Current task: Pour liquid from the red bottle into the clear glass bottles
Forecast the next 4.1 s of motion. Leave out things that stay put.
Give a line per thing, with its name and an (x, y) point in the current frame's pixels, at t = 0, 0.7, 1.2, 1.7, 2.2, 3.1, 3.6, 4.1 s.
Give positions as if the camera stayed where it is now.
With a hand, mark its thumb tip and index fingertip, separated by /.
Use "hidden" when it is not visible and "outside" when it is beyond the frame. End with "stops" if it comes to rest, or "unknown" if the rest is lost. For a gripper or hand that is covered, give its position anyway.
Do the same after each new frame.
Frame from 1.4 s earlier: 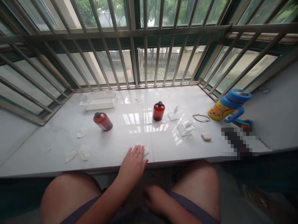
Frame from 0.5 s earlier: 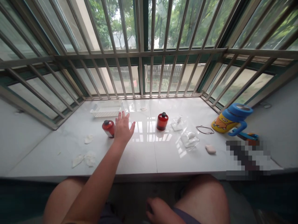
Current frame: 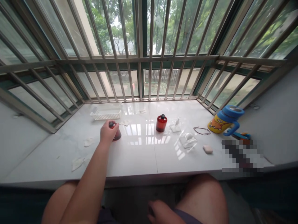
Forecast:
red bottle with black cap: (115, 131) (137, 150) (137, 149) (164, 138) (157, 123) stops
red bottle with black cap: (161, 123) (161, 123) (161, 123) (161, 123) (162, 120) (112, 131) (111, 133) (119, 138)
clear square glass bottle: (188, 141) (188, 141) (188, 141) (188, 141) (188, 141) (188, 141) (188, 141) (181, 132)
left hand: (119, 124)/(116, 124) (142, 148)/(141, 143) (142, 148)/(140, 143) (173, 138)/(168, 134) (172, 118)/(161, 110) (116, 126)/(111, 123) (114, 128)/(110, 125) (121, 134)/(118, 130)
right hand: (151, 221)/(147, 215) (152, 207)/(148, 207) (186, 146)/(196, 136) (186, 140)/(184, 133) (185, 124)/(187, 118) (167, 127)/(165, 122) (165, 127)/(166, 114) (182, 132)/(180, 121)

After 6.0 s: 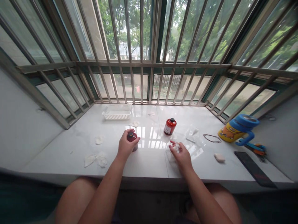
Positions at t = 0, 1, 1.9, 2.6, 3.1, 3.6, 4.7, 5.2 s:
right hand: (170, 146)/(173, 146) (166, 146)/(168, 144) (166, 147)/(170, 148) (164, 149)/(167, 145) (164, 148)/(168, 145) (165, 148)/(169, 142) (165, 147)/(168, 145) (166, 146)/(168, 144)

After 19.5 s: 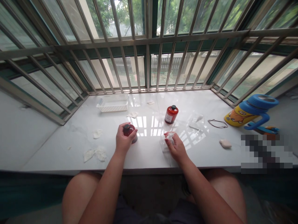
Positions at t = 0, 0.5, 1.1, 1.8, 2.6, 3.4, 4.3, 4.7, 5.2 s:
white pump dispenser top: (170, 137) (170, 136) (170, 137) (171, 138) (170, 138) (170, 138) (181, 130) (192, 144) (193, 146)
left hand: (136, 130)/(129, 125) (136, 130)/(129, 125) (135, 130)/(129, 125) (136, 130)/(129, 125) (136, 130)/(129, 125) (135, 130)/(129, 125) (136, 131)/(129, 126) (136, 133)/(129, 127) (136, 138)/(130, 131)
right hand: (167, 139)/(166, 137) (168, 139)/(165, 138) (168, 139)/(166, 138) (166, 139)/(166, 138) (165, 139)/(166, 138) (165, 140)/(166, 137) (175, 130)/(174, 128) (184, 143)/(187, 137) (199, 149)/(193, 140)

